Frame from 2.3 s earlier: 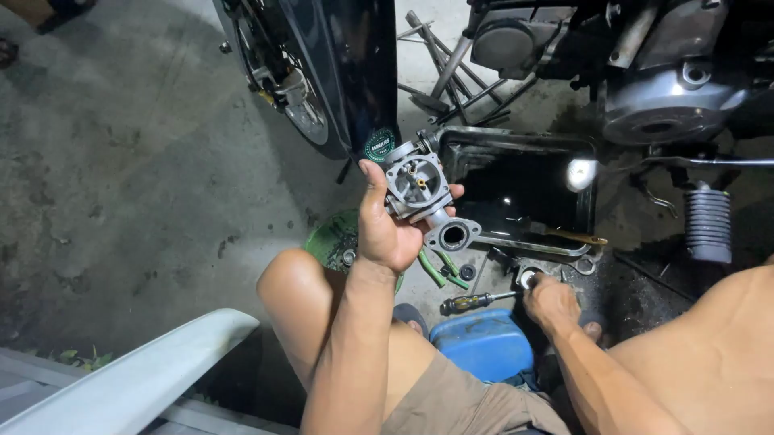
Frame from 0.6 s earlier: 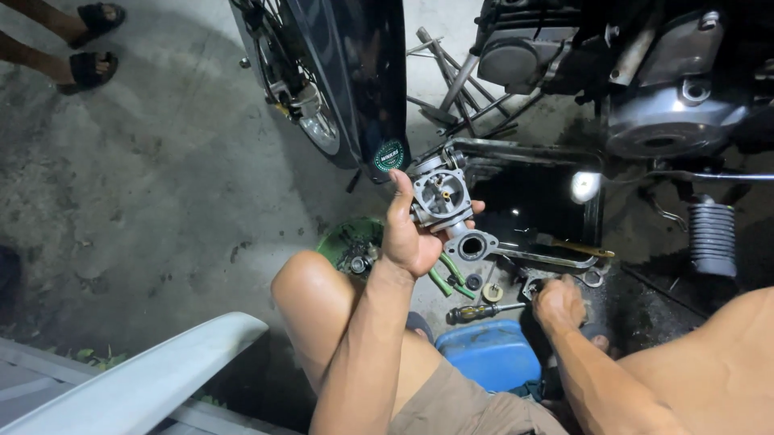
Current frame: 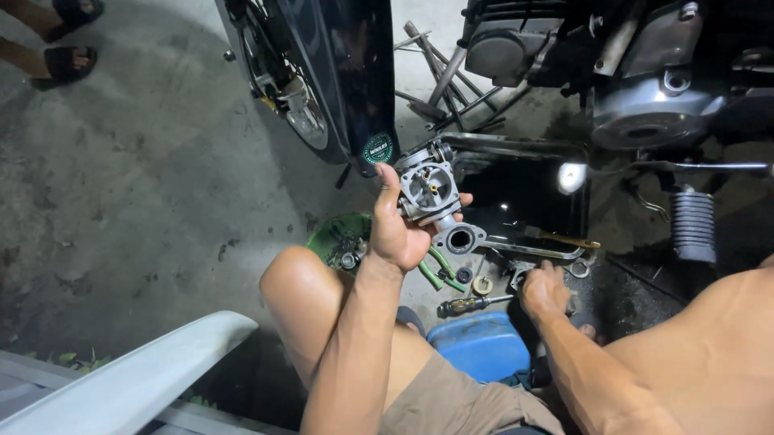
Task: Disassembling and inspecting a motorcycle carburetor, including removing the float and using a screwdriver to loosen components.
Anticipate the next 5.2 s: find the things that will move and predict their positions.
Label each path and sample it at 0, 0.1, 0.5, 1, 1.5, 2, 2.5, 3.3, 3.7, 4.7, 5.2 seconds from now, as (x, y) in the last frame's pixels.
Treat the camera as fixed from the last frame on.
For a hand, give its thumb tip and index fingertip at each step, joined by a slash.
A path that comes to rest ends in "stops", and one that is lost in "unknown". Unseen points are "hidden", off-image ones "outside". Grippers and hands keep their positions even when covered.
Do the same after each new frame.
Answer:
silver carburetor body with intake flange: (431, 196) (429, 195) (429, 194) (431, 198) (425, 201) (428, 215) (447, 250) (449, 250) (452, 252) (456, 237) (457, 234)
cream plastic float: (481, 285) (481, 285) (481, 285) (482, 282) (476, 258) (470, 229) (491, 190) (505, 200) (505, 202) (490, 207) (490, 225)
left hand: (376, 160)/(446, 169) (375, 159)/(444, 168) (373, 158)/(445, 166) (373, 162)/(450, 172) (376, 168)/(447, 172) (406, 173)/(453, 186) (423, 213)/(483, 198) (427, 214)/(490, 204) (433, 212)/(495, 203) (447, 195)/(484, 210) (452, 191)/(485, 218)
right hand: (533, 281)/(531, 284) (531, 282)/(531, 285) (543, 270)/(542, 266) (488, 290)/(485, 277) (482, 294)/(477, 281) (475, 233)/(477, 226) (506, 198)/(512, 188) (525, 196)/(520, 182) (528, 197)/(529, 183) (515, 198)/(511, 185) (482, 236)/(486, 201)

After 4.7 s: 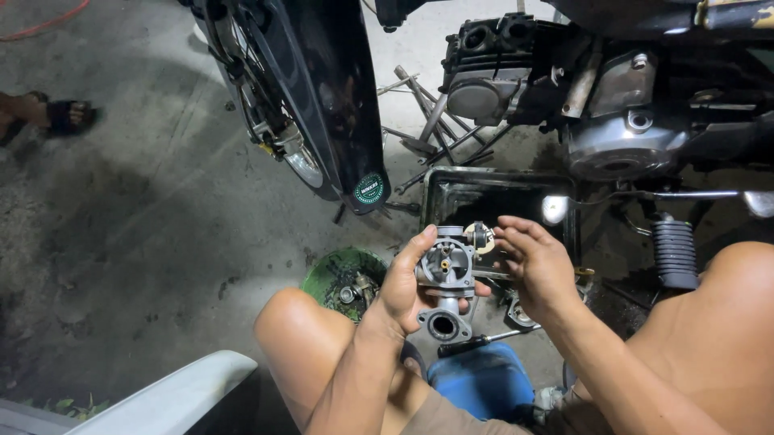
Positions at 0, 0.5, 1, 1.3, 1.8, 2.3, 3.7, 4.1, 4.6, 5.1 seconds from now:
silver carburetor body with intake flange: (446, 271) (449, 267) (460, 273) (477, 302) (479, 306) (478, 304) (476, 305) (480, 305) (492, 310) (490, 311)
cream plastic float: (481, 238) (482, 256) (511, 252) (488, 291) (491, 291) (491, 291) (489, 290) (492, 291) stops
left hand: (435, 231)/(473, 243) (440, 226)/(475, 250) (450, 227)/(488, 251) (475, 239)/(518, 257) (465, 237)/(516, 276) (463, 240)/(524, 271) (462, 239)/(529, 264) (464, 249)/(526, 271) (493, 307)/(521, 273) (485, 301)/(513, 268)
right hand: (504, 230)/(499, 217) (474, 268)/(475, 234) (512, 282)/(495, 200) (494, 313)/(463, 223) (498, 311)/(467, 228) (495, 309)/(469, 229) (501, 314)/(469, 235) (504, 316)/(472, 241) (508, 318)/(476, 243) (506, 324)/(483, 276)

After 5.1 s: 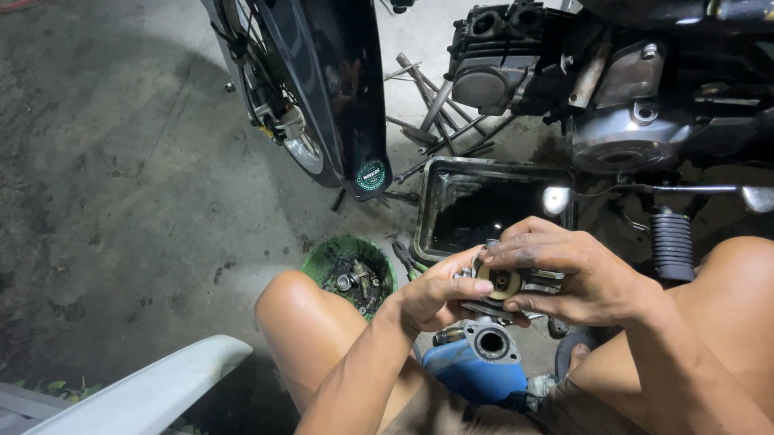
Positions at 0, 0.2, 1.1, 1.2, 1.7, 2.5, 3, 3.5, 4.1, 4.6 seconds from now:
silver carburetor body with intake flange: (492, 298) (491, 298) (488, 283) (488, 282) (480, 281) (418, 232) (418, 226) (417, 229) stops
cream plastic float: (499, 282) (496, 281) (491, 271) (489, 269) (483, 272) (415, 224) stops
metal float bowl: hidden hidden (515, 305) (515, 305) (515, 305) (515, 305) (515, 305) (517, 290) (516, 292) (501, 290)
left hand: (489, 287)/(516, 257) (485, 284)/(515, 257) (484, 252)/(508, 245) (478, 241)/(504, 246) (486, 252)/(490, 243) (414, 208)/(419, 200) (411, 203)/(415, 198) (412, 206)/(417, 196) (414, 208)/(420, 201) (414, 206)/(420, 205)
right hand: (509, 311)/(488, 263) (507, 311)/(488, 271) (496, 291)/(493, 254) (497, 287)/(494, 252) (491, 290)/(481, 252) (540, 281)/(529, 274) (516, 299)/(522, 299) (505, 307)/(509, 300) (508, 311)/(512, 309) (521, 311)/(529, 293)

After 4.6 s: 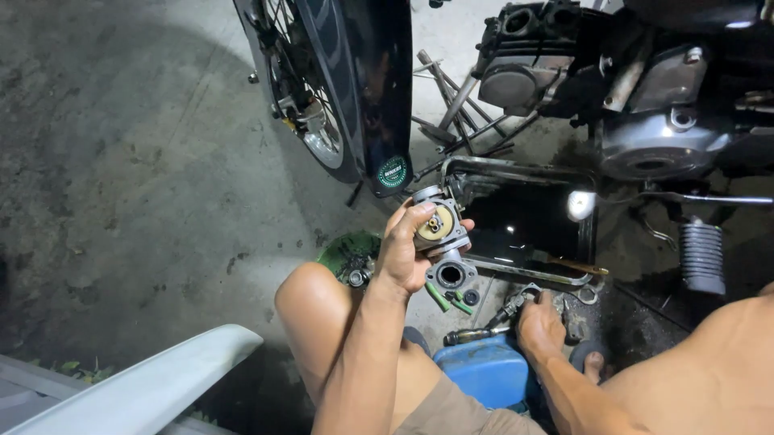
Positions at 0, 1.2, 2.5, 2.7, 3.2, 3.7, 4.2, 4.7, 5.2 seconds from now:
silver carburetor body with intake flange: (439, 231) (440, 231) (457, 251) (465, 274) (470, 282) (467, 278) (465, 275) (457, 260) (457, 261)
cream plastic float: (435, 222) (436, 223) (456, 243) (461, 269) (461, 285) (456, 277) (458, 272) (451, 257) (452, 258)
metal float bowl: (530, 295) (525, 290) (510, 250) (533, 232) (542, 228) (539, 226) (522, 288) (517, 309) (533, 318)
left hand: (433, 206)/(438, 205) (438, 207)/(443, 202) (462, 229)/(471, 225) (472, 256)/(505, 242) (460, 278)/(511, 246) (456, 267)/(509, 239) (471, 257)/(505, 233) (457, 240)/(489, 219) (458, 244)/(490, 221)
right hand: (532, 316)/(541, 298) (527, 311)/(547, 300) (512, 256)/(517, 245) (535, 241)/(539, 226) (550, 238)/(547, 227) (546, 237)/(547, 223) (530, 258)/(510, 256) (547, 297)/(514, 296) (555, 310)/(539, 316)

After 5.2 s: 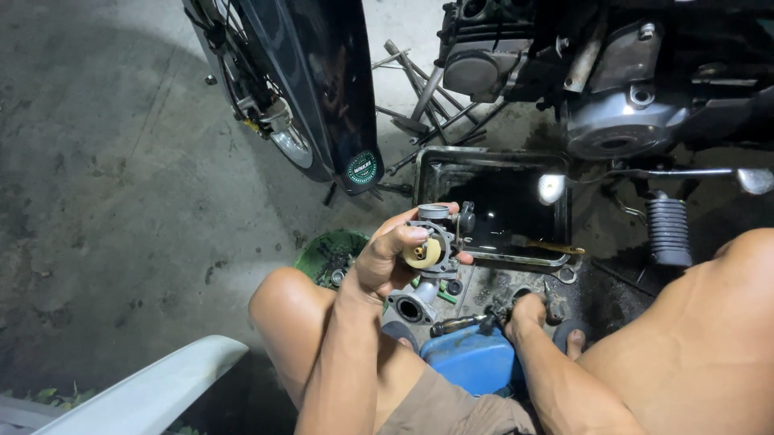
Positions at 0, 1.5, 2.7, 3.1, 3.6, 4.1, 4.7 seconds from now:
silver carburetor body with intake flange: (428, 254) (463, 246) (468, 241) (468, 241) (464, 236) (445, 223) (449, 224)
cream plastic float: (422, 251) (466, 245) (483, 253) (483, 252) (476, 252) (466, 230) (474, 229)
metal float bowl: (515, 301) (499, 272) (499, 272) (499, 272) hidden hidden hidden
thin metal float pin: hidden (483, 223) (490, 239) (486, 242) (482, 238) hidden hidden
left hand: (426, 236)/(459, 210) (466, 230)/(469, 203) (480, 251)/(459, 191) (478, 252)/(455, 190) (481, 249)/(447, 187) (460, 230)/(434, 193) (463, 233)/(440, 199)
right hand: (536, 291)/(522, 298) (491, 222)/(498, 210) (499, 244)/(518, 236) (495, 249)/(517, 245) (488, 238)/(502, 237) (463, 265)/(482, 204) (471, 255)/(481, 208)

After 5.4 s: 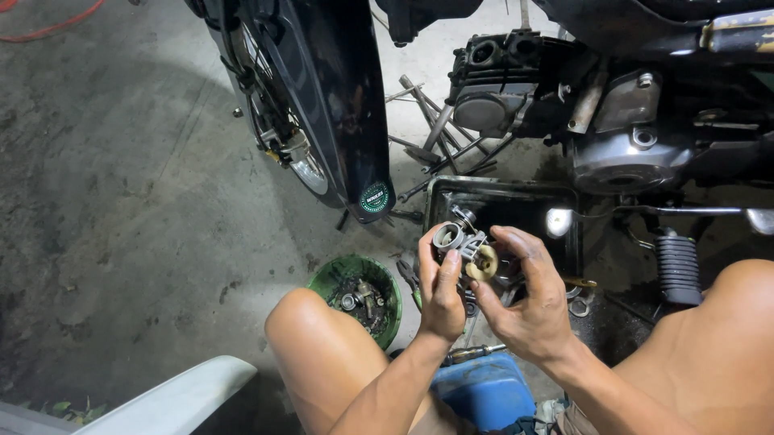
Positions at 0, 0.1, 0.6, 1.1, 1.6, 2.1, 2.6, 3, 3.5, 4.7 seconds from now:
cream plastic float: (483, 262) (483, 262) (483, 263) (486, 260) (485, 261) (485, 260) (483, 257) (470, 253) (468, 252) (453, 241)
left hand: (451, 254)/(448, 228) (451, 255)/(450, 228) (458, 254)/(452, 230) (458, 254)/(453, 231) (458, 253)/(455, 231) (461, 251)/(456, 230) (465, 250)/(452, 229) (449, 245)/(447, 226) (450, 242)/(452, 225) (428, 233)/(444, 228)
right hand: (478, 280)/(499, 230) (478, 281)/(499, 232) (476, 281)/(488, 228) (482, 280)/(487, 228) (479, 279)/(483, 230) (479, 276)/(484, 223) (474, 275)/(489, 217) (468, 278)/(487, 220) (463, 283)/(479, 229) (461, 309)/(473, 238)

